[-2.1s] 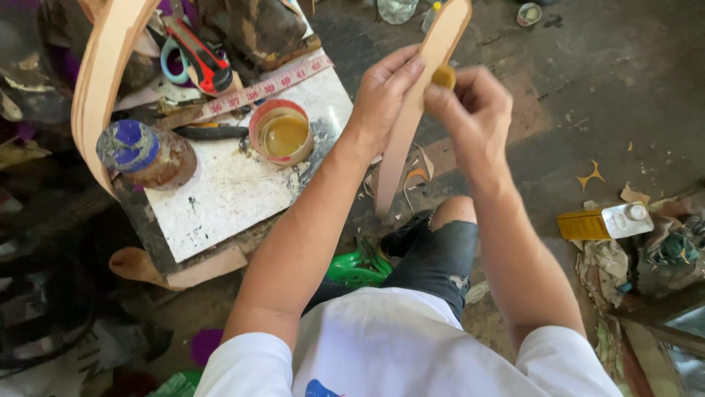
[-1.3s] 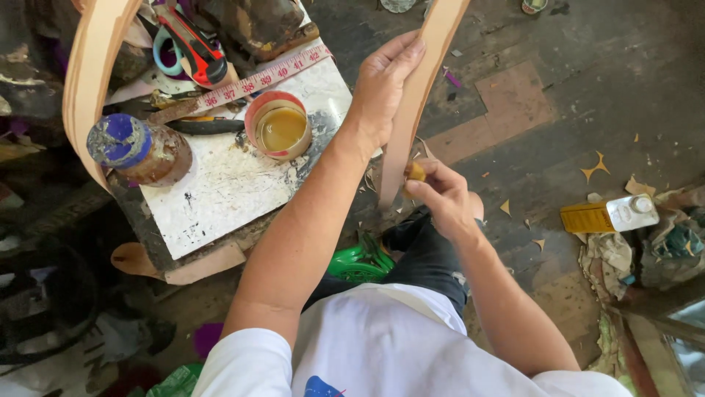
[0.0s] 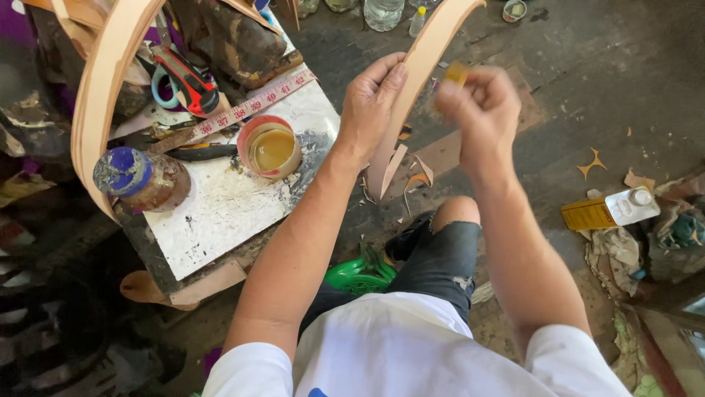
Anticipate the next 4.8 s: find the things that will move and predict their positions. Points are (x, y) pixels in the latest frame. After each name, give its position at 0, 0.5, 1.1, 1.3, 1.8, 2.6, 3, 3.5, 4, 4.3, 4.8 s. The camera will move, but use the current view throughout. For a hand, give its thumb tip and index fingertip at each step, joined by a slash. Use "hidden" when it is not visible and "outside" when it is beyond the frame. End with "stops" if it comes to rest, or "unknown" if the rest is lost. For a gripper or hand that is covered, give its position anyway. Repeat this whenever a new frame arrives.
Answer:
single tan leather strap: (416, 73) (412, 77) (403, 85) (404, 86) (420, 84) (410, 84) (407, 88) (403, 103) (425, 67) (408, 78) (403, 93)
small yellow sponge: (454, 77) (401, 143) (397, 178) (410, 165) (479, 41) (451, 48) (431, 100) (414, 156) (493, 28) (429, 79) (431, 73)
left hand: (404, 70)/(413, 60) (402, 67)/(410, 58) (396, 65)/(403, 57) (396, 72)/(404, 48) (408, 76)/(414, 60) (405, 72)/(411, 56) (402, 70)/(409, 54) (406, 72)/(417, 67) (410, 73)/(421, 56) (404, 70)/(409, 52) (403, 71)/(412, 56)
right hand: (443, 91)/(456, 83) (394, 149)/(409, 139) (392, 189)/(398, 176) (412, 160)/(411, 155) (488, 29)/(479, 42) (446, 55)/(453, 59) (416, 116)/(432, 103) (414, 156)/(414, 150) (511, 14)/(484, 20) (416, 93)/(426, 90) (422, 87)/(431, 82)

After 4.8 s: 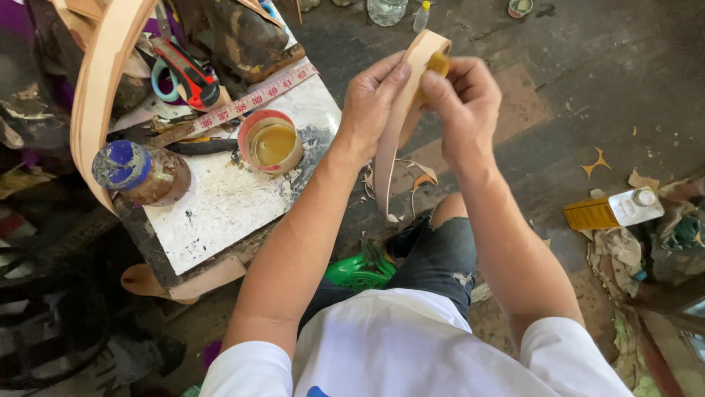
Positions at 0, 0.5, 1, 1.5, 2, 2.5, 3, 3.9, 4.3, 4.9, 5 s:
single tan leather strap: (407, 88) (406, 92) (409, 98) (421, 76) (411, 91) (408, 97) (420, 74) (407, 89) (412, 85) (405, 88) (404, 94)
small yellow sponge: (435, 68) (423, 115) (416, 148) (471, 40) (451, 73) (412, 158) (472, 34) (397, 147) (441, 87) (393, 162) (405, 152)
right hand: (426, 83)/(436, 78) (409, 129)/(423, 118) (413, 153)/(415, 146) (472, 35)/(470, 46) (440, 82)/(450, 76) (406, 161)/(413, 154) (478, 22)/(471, 37) (386, 159)/(401, 150) (452, 75)/(434, 75) (387, 169)/(399, 161) (398, 159)/(408, 152)

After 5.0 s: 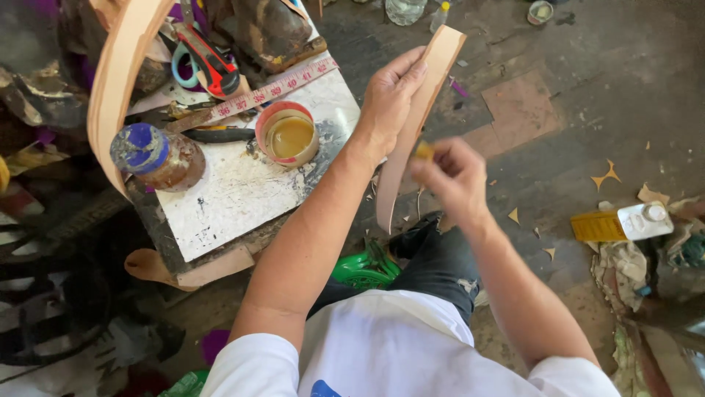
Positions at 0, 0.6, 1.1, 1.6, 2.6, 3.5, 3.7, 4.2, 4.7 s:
single tan leather strap: (425, 94) (423, 96) (435, 86) (430, 87) (424, 86) (437, 78) (434, 82) (431, 79) (426, 82)
small yellow sponge: (423, 152) (407, 178) (483, 50) (439, 128) (413, 151) (462, 75) (417, 159) (433, 113) (451, 70)
right hand: (415, 159)/(426, 152) (403, 182)/(415, 179) (500, 30)/(474, 41) (430, 132)/(439, 131) (401, 161)/(414, 160) (457, 69)/(456, 79) (411, 162)/(422, 159) (423, 118)/(436, 124) (447, 73)/(450, 77)

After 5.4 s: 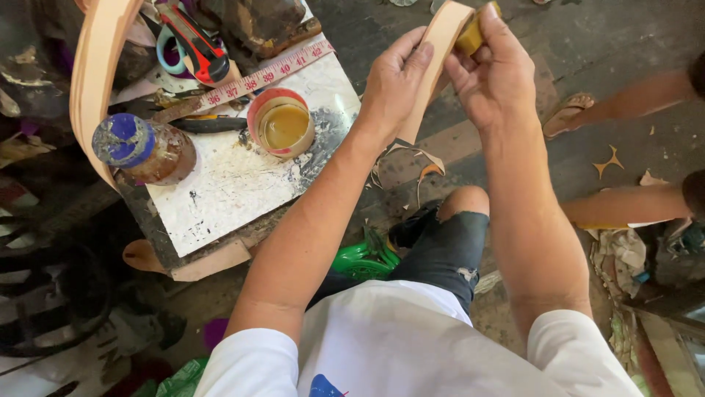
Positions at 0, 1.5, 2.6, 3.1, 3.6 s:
single tan leather strap: (434, 53) (436, 41) outside (88, 19) hidden
small yellow sponge: (475, 31) (408, 95) hidden hidden hidden
bundle of tan leather straps: (101, 46) (101, 46) (101, 46) (101, 46) outside
left hand: (430, 45)/(436, 28) (430, 45)/(438, 37) outside (48, 313)/(52, 283) (147, 275)/(137, 262)
right hand: (487, 14)/(473, 22) (389, 113)/(404, 84) (424, 20)/(421, 18) unknown

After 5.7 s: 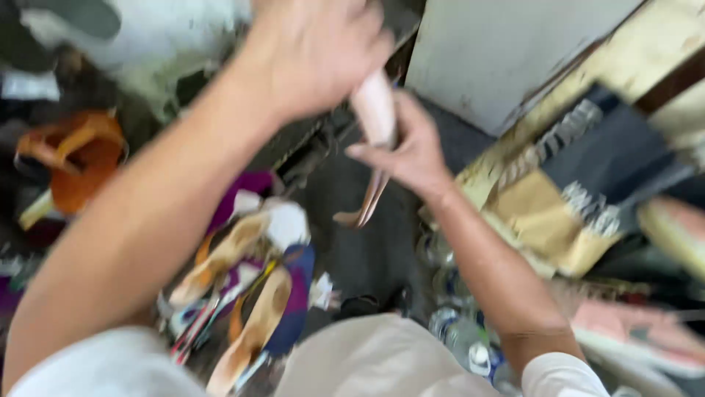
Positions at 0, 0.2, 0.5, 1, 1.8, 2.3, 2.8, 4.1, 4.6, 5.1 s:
bundle of tan leather straps: (374, 105) (364, 38) outside outside outside outside outside outside outside outside
white and brown wooden door: (512, 55) (512, 55) (512, 55) (512, 55) outside (573, 109) (618, 99) hidden hidden hidden
left hand: (355, 45)/(359, 52) outside outside outside outside outside outside outside unknown
right hand: (352, 148)/(373, 102) (347, 68)/(356, 40) (319, 2)/outside outside (421, 39)/(424, 44) (443, 138)/(446, 144) (478, 122)/(479, 126) outside outside (494, 20)/(497, 22)

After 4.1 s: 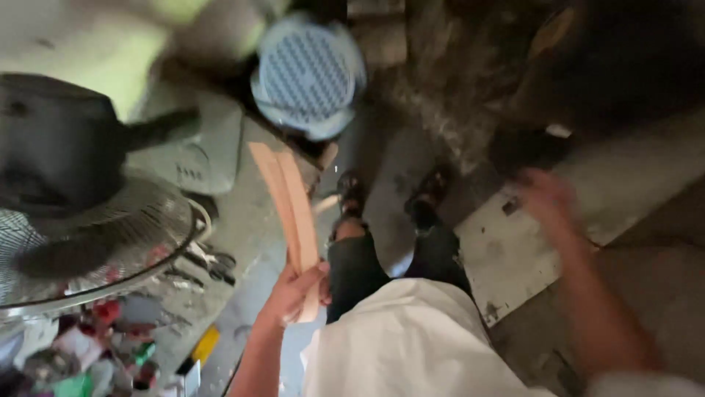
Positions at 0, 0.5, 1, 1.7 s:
bundle of tan leather straps: (303, 254) (290, 262) (279, 269) (292, 265)
light blue plastic stool: (307, 77) (307, 68) (366, 136) (394, 186)
right hand: (525, 200)/(529, 183) (348, 98)/(362, 111) (408, 168)/(419, 154) (448, 144)/(438, 156)

